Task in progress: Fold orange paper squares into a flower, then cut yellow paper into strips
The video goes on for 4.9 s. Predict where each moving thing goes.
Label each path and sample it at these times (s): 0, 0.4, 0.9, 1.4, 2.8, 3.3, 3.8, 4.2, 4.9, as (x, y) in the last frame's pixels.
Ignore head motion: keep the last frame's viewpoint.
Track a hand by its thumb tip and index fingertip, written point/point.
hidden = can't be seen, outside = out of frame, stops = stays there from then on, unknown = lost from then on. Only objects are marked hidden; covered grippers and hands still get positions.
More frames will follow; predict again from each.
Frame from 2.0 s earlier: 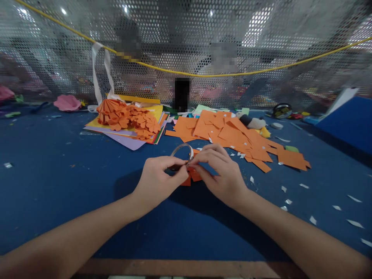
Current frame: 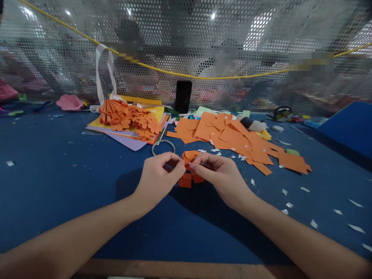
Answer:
small folded orange paper piece: (188, 164) (188, 163) (188, 163) (190, 163) (190, 162) (189, 164) (190, 162) (193, 173) (198, 177)
left hand: (182, 162)/(183, 168) (188, 167)/(188, 160) (189, 166)/(190, 163) (191, 170)/(193, 165) (190, 168)/(190, 174) (190, 171)/(191, 175) (190, 169)/(190, 173) (195, 173)/(192, 176) (190, 180)/(189, 181)
right hand: (189, 166)/(193, 169) (190, 164)/(193, 169) (191, 164)/(194, 169) (192, 163)/(199, 164) (196, 165)/(191, 168) (196, 167)/(194, 173) (197, 167)/(193, 170) (221, 148)/(215, 142) (197, 168)/(198, 179)

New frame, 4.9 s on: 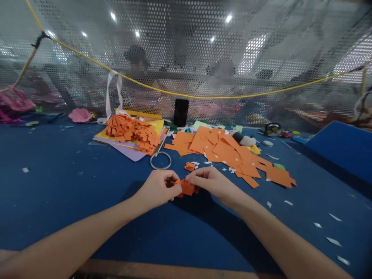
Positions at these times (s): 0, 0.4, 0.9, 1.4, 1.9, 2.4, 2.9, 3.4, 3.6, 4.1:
small folded orange paper piece: (186, 187) (186, 190) (188, 177) (189, 180) (186, 174) (186, 172) (200, 150) (174, 164) stops
left hand: (179, 188)/(179, 190) (183, 191)/(179, 191) (181, 166)/(185, 173) (185, 169)/(185, 177) (182, 169)/(182, 172) (176, 168)/(180, 169) (160, 162)/(160, 165) (164, 159)/(166, 163) (165, 163)/(167, 168) (166, 161)/(167, 170)
right hand: (184, 179)/(186, 188) (184, 183)/(187, 188) (186, 165)/(192, 172) (184, 166)/(192, 173) (180, 171)/(184, 178) (182, 168)/(185, 173) (196, 148)/(197, 152) (171, 153)/(166, 148) (169, 153)/(161, 150) (171, 157)/(167, 152)

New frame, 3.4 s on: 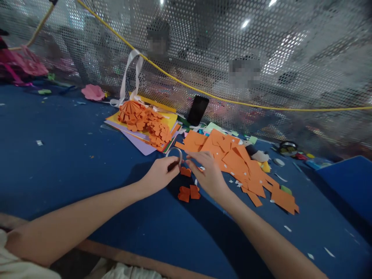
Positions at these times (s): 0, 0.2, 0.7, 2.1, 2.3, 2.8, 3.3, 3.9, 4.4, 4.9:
small folded orange paper piece: (198, 171) (198, 171) (198, 171) (193, 171) (192, 172) (193, 172) (190, 174) stops
left hand: (179, 166)/(180, 170) (180, 169)/(180, 175) (181, 168)/(180, 177) (193, 174)/(191, 180) (190, 173)/(188, 178) (191, 171)/(191, 177) (189, 173)/(188, 178) (192, 174)/(191, 179) (192, 176)/(190, 182) (193, 178)/(192, 184)
right hand: (188, 161)/(183, 154) (186, 161)/(178, 156) (187, 166)/(184, 161) (203, 178)/(202, 177) (201, 179)/(199, 178) (199, 175)/(200, 173) (196, 179)/(197, 174) (198, 177)/(198, 177) stops

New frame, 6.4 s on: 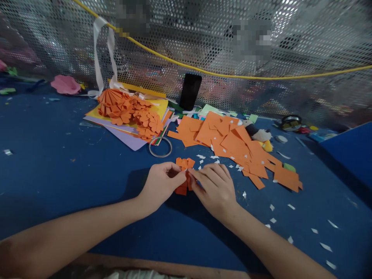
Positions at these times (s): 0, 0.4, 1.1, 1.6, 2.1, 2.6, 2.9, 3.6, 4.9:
small folded orange paper piece: (188, 166) (188, 171) (188, 172) (188, 173) (189, 166) (188, 166) (191, 169) (193, 175) (192, 175)
left hand: (185, 172)/(182, 178) (184, 176)/(186, 179) (184, 178)/(186, 180) (184, 178)/(186, 178) (186, 174)/(185, 177) (186, 172)/(184, 175) (184, 169)/(189, 169) (188, 167)/(189, 173) (190, 172)/(188, 175)
right hand: (193, 175)/(189, 172) (193, 175)/(189, 175) (195, 175)/(189, 177) (195, 177)/(189, 177) (195, 173)/(192, 173) (208, 161)/(208, 165) (218, 155)/(212, 152) (197, 170)/(195, 174) (194, 170)/(192, 174)

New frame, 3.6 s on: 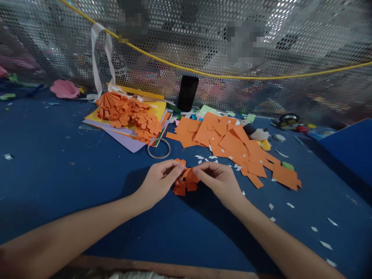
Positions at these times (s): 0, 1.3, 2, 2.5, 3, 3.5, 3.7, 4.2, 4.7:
thin white tape roll: (159, 148) (159, 148) (159, 148) (162, 148) (161, 145) (162, 148) (163, 148) (169, 152) (178, 168)
small folded orange paper piece: (190, 175) (189, 175) (194, 174) (205, 163) (204, 161) (205, 163) (205, 157) (202, 168) hidden
left hand: (185, 167)/(186, 174) (187, 172)/(185, 175) (187, 175)/(187, 182) (167, 159)/(171, 154) (161, 155)/(161, 155) (164, 158)/(168, 154) (166, 158)/(170, 156) (173, 162)/(176, 159) (183, 187)/(187, 187)
right hand: (194, 170)/(192, 174) (191, 171)/(189, 175) (191, 175)/(190, 174) (202, 163)/(200, 162) (206, 160)/(205, 154) (208, 161)/(206, 157) (208, 160)/(205, 159) (202, 170)/(193, 163) (192, 184)/(184, 180)

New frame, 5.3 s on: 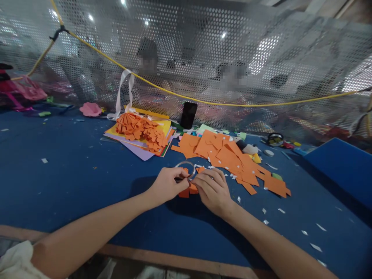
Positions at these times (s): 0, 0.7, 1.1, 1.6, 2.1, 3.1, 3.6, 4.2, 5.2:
thin white tape roll: (185, 171) (161, 156) stops
left hand: (188, 181)/(191, 185) (184, 174)/(189, 166) (182, 167)/(186, 163) (192, 171)/(189, 164) (190, 169)/(188, 167) (188, 167)/(186, 170) (187, 169)/(186, 172) stops
right hand: (197, 181)/(188, 183) (197, 176)/(195, 172) (198, 172)/(196, 160) (192, 173)/(194, 160) (194, 164)/(197, 159) (192, 166)/(192, 167) (189, 167)/(188, 172) (191, 168)/(190, 171) (193, 170)/(189, 170)

